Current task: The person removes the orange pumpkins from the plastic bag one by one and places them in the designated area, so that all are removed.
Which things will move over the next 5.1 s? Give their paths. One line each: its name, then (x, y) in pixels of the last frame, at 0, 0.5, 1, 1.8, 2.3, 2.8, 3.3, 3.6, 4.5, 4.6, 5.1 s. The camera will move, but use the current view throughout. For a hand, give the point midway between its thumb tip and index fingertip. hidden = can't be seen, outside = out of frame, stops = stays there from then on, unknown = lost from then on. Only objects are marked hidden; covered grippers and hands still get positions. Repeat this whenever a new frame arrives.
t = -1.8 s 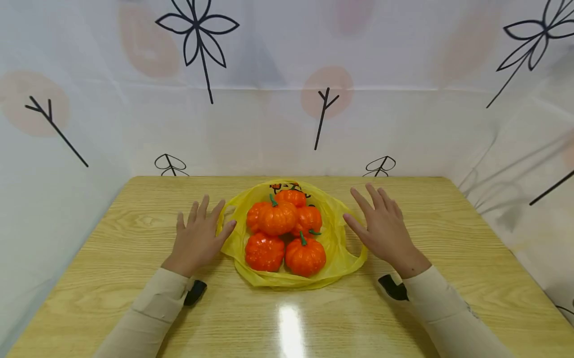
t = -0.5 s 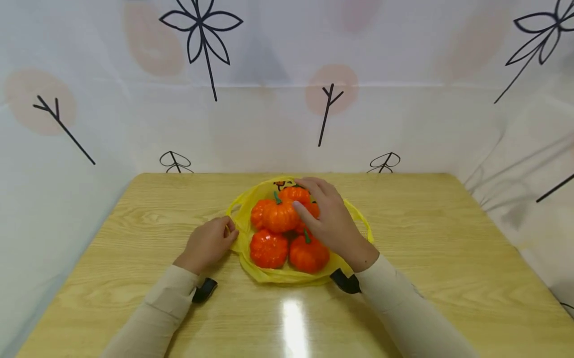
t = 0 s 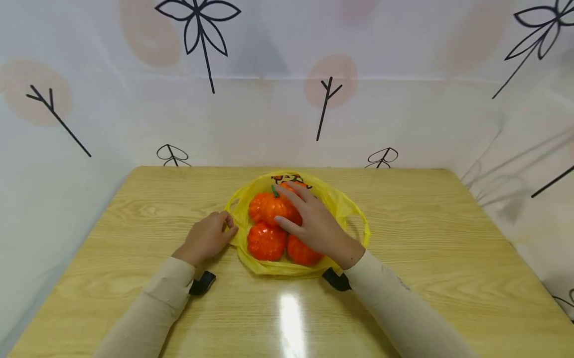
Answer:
small orange pumpkin: (279, 209) (277, 210) (284, 203) (315, 195) (334, 190) (354, 186) (369, 184) (375, 186) (375, 198) stops
right hand: (283, 204) (280, 214) (289, 210) (321, 203) (339, 198) (360, 192) (376, 190) (382, 191) (384, 200) stops

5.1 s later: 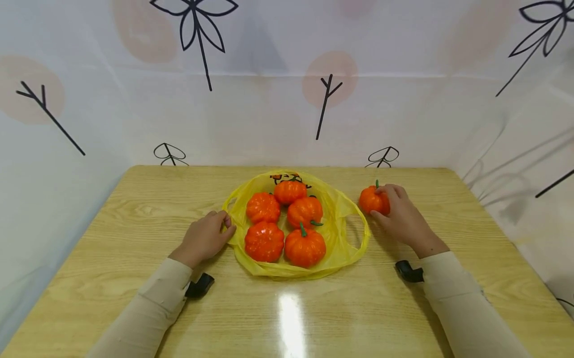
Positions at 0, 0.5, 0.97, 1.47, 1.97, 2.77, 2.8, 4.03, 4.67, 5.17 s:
right hand: (385, 203) (384, 204) (384, 204) (384, 204) (384, 204) (385, 204) (385, 204) (382, 194) (347, 215) (331, 228)

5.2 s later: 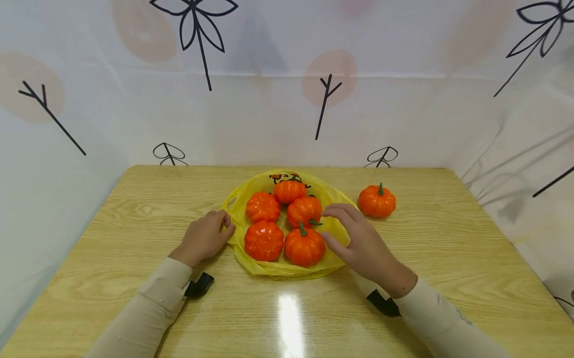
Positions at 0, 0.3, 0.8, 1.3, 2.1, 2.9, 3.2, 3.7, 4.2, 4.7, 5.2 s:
right hand: (331, 227) (327, 231) (322, 237) (315, 241) (310, 252) (311, 257) stops

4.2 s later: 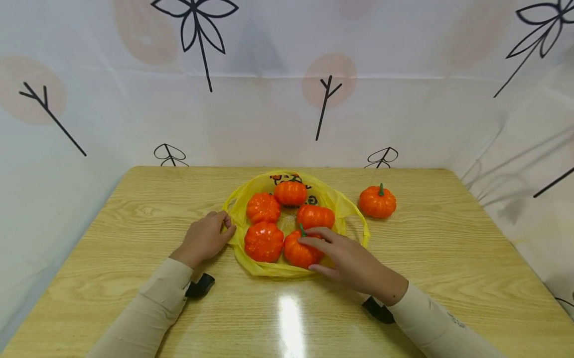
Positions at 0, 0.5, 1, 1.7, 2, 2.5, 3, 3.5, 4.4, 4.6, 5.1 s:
small orange pumpkin: (303, 249) (304, 249) (303, 247) (303, 245) (306, 240) (309, 235) (310, 232) (312, 231) (313, 229) (313, 229) (317, 224)
right hand: (311, 257) (312, 258) (312, 257) (314, 255) (318, 251) (320, 246) (322, 243) (322, 242) (324, 241) (324, 241) (328, 234)

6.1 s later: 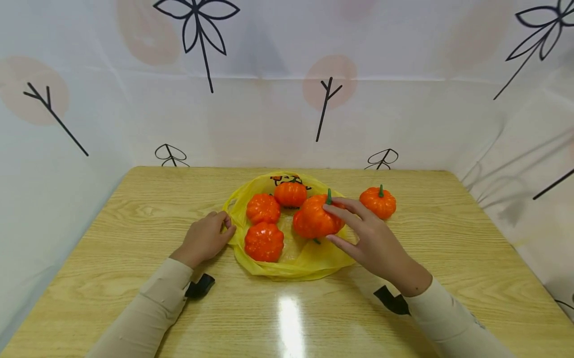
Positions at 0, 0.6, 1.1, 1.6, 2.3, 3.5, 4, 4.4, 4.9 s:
small orange pumpkin: (322, 216) (326, 214) (327, 212) (330, 210) (338, 203) (375, 184) (387, 182) (393, 180) (401, 181)
right hand: (335, 225) (336, 223) (338, 221) (340, 219) (348, 212) (385, 191) (396, 186) (402, 185) (411, 183)

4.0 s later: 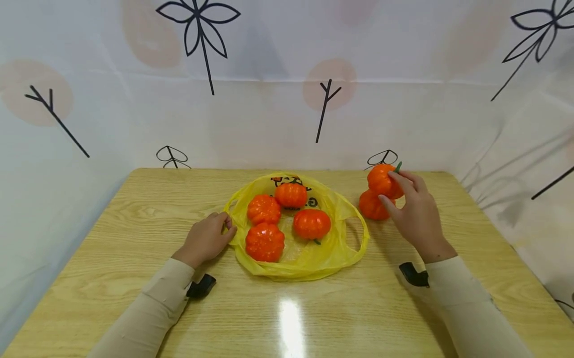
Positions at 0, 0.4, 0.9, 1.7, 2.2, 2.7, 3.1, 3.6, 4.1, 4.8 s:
small orange pumpkin: (387, 182) (392, 181) (401, 181) (409, 186) (408, 195) (407, 200) stops
right hand: (395, 186) (401, 185) (409, 183) (419, 186) (417, 194) (417, 199) stops

